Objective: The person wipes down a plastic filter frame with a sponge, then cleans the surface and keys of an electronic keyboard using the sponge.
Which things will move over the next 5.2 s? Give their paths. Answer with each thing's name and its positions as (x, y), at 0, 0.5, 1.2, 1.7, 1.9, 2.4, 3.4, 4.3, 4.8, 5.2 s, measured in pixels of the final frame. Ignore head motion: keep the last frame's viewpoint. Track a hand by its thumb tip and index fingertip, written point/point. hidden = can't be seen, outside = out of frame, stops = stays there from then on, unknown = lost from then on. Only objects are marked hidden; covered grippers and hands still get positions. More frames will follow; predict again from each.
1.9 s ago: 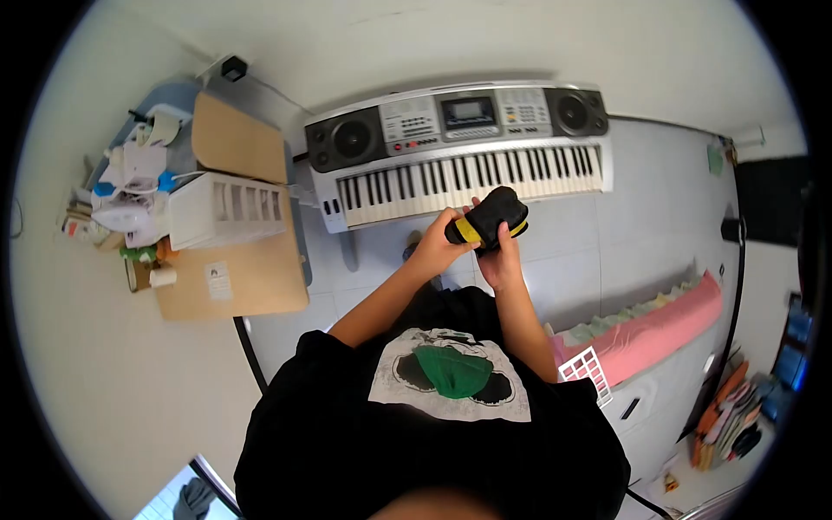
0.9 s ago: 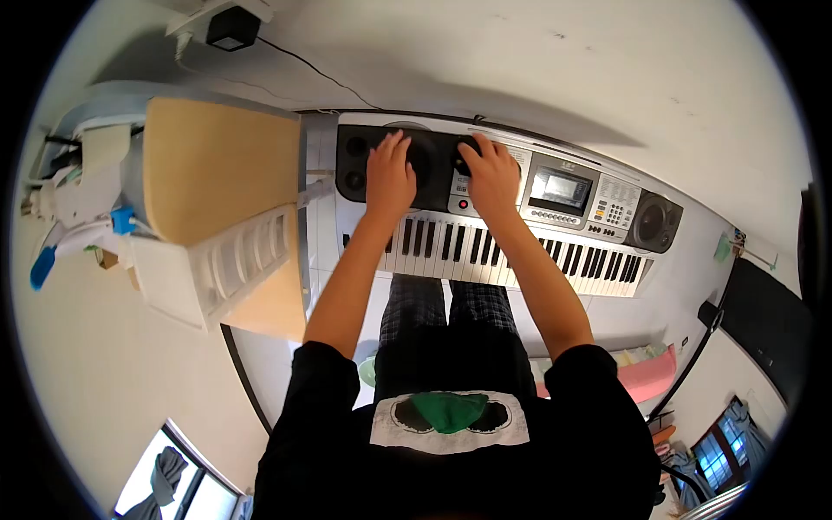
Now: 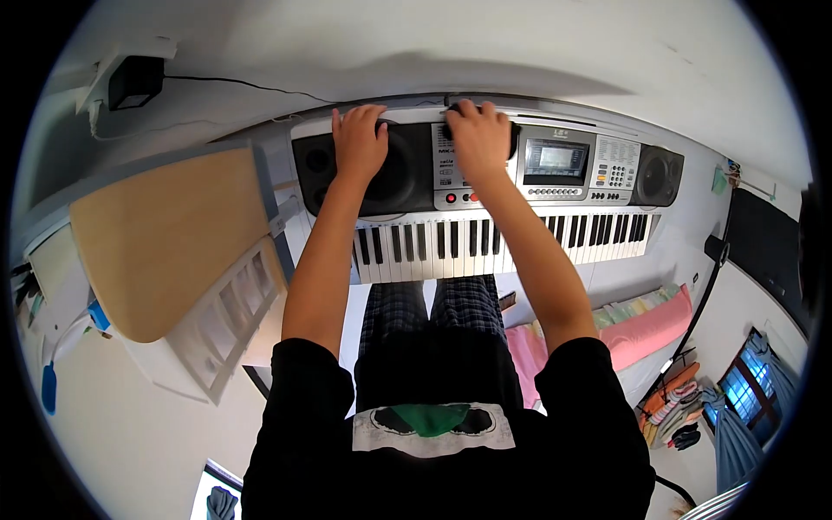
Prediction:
black and yellow cleaning sponge: (484, 133) (522, 131) (481, 122) (475, 116) (475, 116) (478, 114) (498, 117) (510, 132) (469, 194) (483, 192)
left hand: (383, 126)/(383, 108) (380, 128)/(382, 108) (381, 132)/(383, 110) (381, 132)/(383, 110) (380, 131)/(382, 109) (381, 131)/(383, 109) (383, 133)/(382, 110) (383, 135)/(383, 108) (466, 160)/(464, 152) (463, 153)/(464, 147)
right hand: (461, 129)/(456, 120) (504, 123)/(499, 117) (465, 122)/(458, 105) (455, 117)/(451, 98) (456, 113)/(453, 95) (454, 112)/(449, 103) (465, 128)/(461, 122) (502, 131)/(501, 113) (456, 174)/(471, 149) (473, 174)/(477, 149)

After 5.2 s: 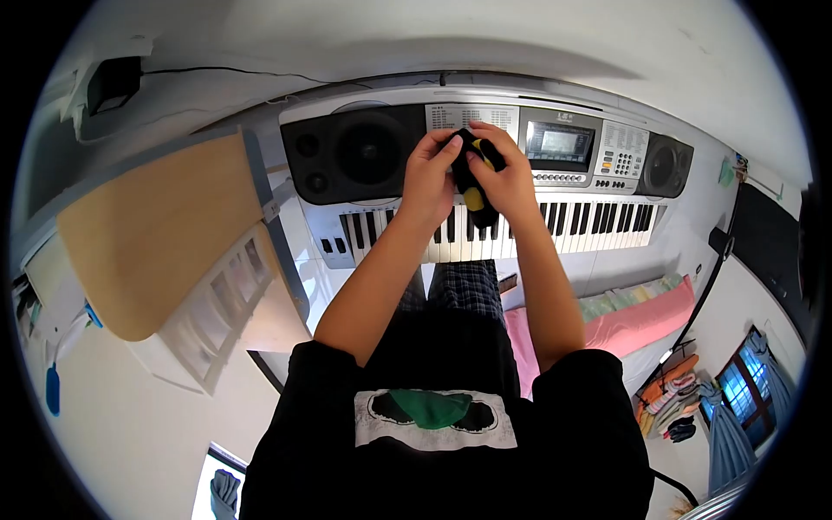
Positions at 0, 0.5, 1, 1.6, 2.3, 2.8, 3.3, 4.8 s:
black and yellow cleaning sponge: (477, 178) (479, 92) (469, 90) (476, 93) (488, 108) (573, 135) (544, 126) (604, 135)
left hand: (457, 137)/(457, 130) (414, 109)/(413, 90) (400, 108)/(400, 89) unknown
right hand: (468, 158)/(471, 132) (461, 95)/(451, 90) (456, 89)/(443, 83) (449, 90)/(446, 87) (449, 110)/(448, 109) (544, 110)/(545, 111) (508, 113)/(511, 113) (581, 119)/(581, 120)

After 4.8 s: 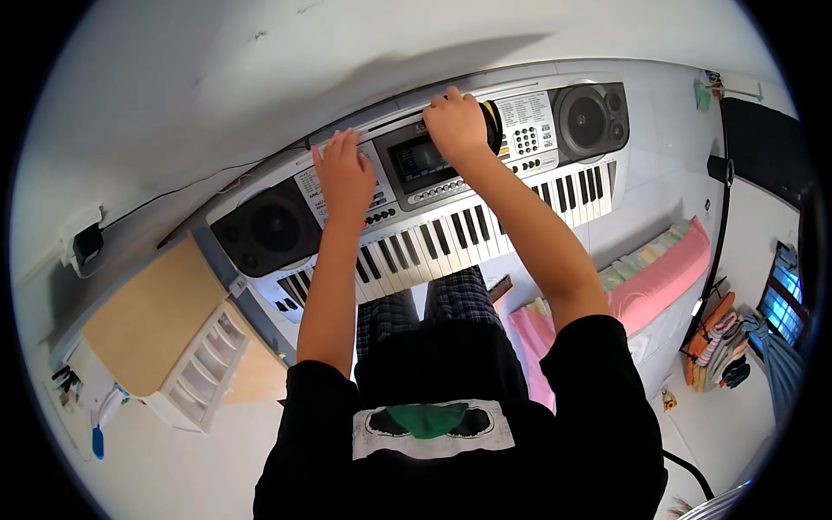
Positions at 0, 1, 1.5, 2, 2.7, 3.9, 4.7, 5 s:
black and yellow cleaning sponge: (473, 125) (556, 106) (486, 106) (488, 107) (579, 87) (624, 86) (609, 96) (521, 178)
left hand: (359, 155)/(357, 135) (398, 130)/(399, 110) (395, 132)/(398, 112) (395, 131)/(399, 112) (442, 108)/(443, 95) (504, 90)/(501, 83) (500, 145)/(509, 124) (429, 226)/(430, 197)
right hand: (437, 122)/(441, 122) (530, 92)/(527, 93) (456, 100)/(454, 100) (463, 102)/(460, 101) (565, 79)/(561, 70) (618, 77)/(618, 68) (599, 92)/(601, 77) (517, 177)/(520, 149)

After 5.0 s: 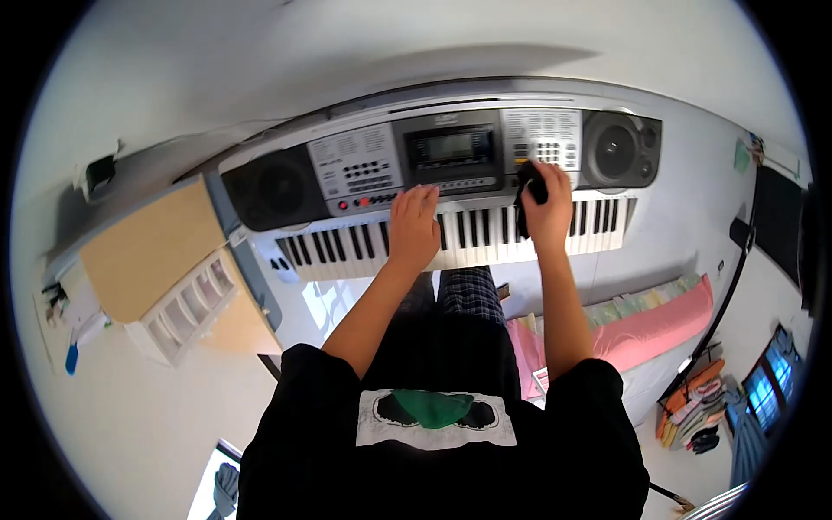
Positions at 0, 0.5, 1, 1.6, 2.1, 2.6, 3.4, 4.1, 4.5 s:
black and yellow cleaning sponge: (532, 192) (396, 251) (381, 255) (381, 255) (381, 254) (383, 251) (386, 250) (433, 213) (553, 149)
left hand: (429, 219)/(436, 190) (346, 243)/(335, 218) (348, 241)/(339, 210) (354, 236)/(343, 207) (347, 236)/(341, 206) (345, 236)/(340, 207) (348, 237)/(341, 212) (375, 198)/(368, 168) (477, 161)/(483, 125)
right hand: (527, 190)/(537, 162) (392, 253)/(391, 231) (384, 263)/(376, 230) (384, 264)/(376, 232) (384, 263)/(377, 231) (386, 261)/(379, 229) (386, 260)/(382, 233) (429, 227)/(426, 201) (545, 167)/(543, 135)

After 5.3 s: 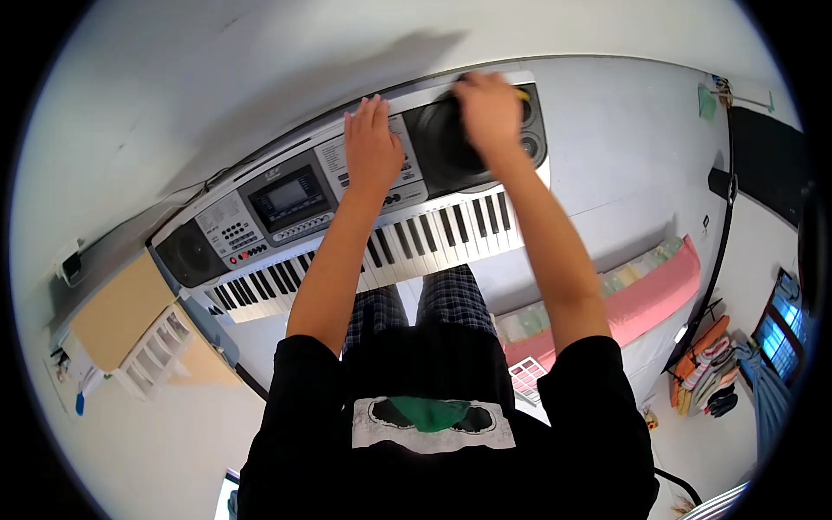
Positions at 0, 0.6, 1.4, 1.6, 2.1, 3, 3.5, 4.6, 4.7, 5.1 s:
black and yellow cleaning sponge: (489, 101) (557, 134) (554, 167) (554, 176) (542, 108) (540, 123) (552, 181) (514, 111) (505, 104) (504, 176)
left hand: (386, 131)/(382, 102) (459, 121)/(455, 85) (451, 105)/(447, 78) (434, 96)/(431, 82) (432, 95)/(431, 85) (436, 98)/(433, 84) (435, 98)/(432, 84) (407, 109)/(400, 95) stops
right hand: (469, 98)/(463, 92) (541, 125)/(534, 116) (544, 176)/(533, 162) (542, 182)/(533, 170) (524, 109)/(516, 95) (526, 113)/(522, 99) (549, 185)/(559, 166) (504, 119)/(496, 95) (499, 112)/(491, 88) (497, 185)/(485, 173)

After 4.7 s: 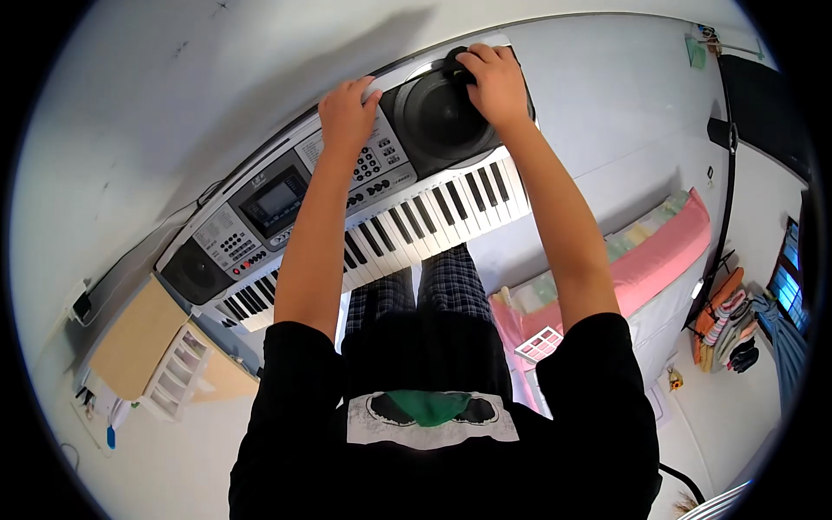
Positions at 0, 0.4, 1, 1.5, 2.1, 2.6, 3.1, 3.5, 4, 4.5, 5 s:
black and yellow cleaning sponge: (478, 73) (490, 147) (478, 162) (448, 125) (406, 114) (386, 114) (413, 196) (379, 133) (377, 126) (396, 151) (374, 127)
left hand: (379, 93)/(369, 80) (378, 95)/(371, 82) (378, 96)/(373, 83) (379, 92)/(371, 79) (359, 103)/(368, 84) (355, 96)/(367, 82) (305, 144)/(299, 126) (308, 146)/(300, 126) (308, 145)/(300, 126) (308, 146)/(300, 127) (285, 157)/(288, 135)
right hand: (474, 82)/(460, 58) (484, 157)/(469, 146) (469, 171)/(454, 162) (443, 139)/(422, 124) (407, 120)/(389, 107) (377, 121)/(369, 112) (418, 205)/(401, 187) (385, 147)/(366, 124) (383, 138)/(368, 119) (398, 161)/(389, 139) (376, 133)/(369, 114)

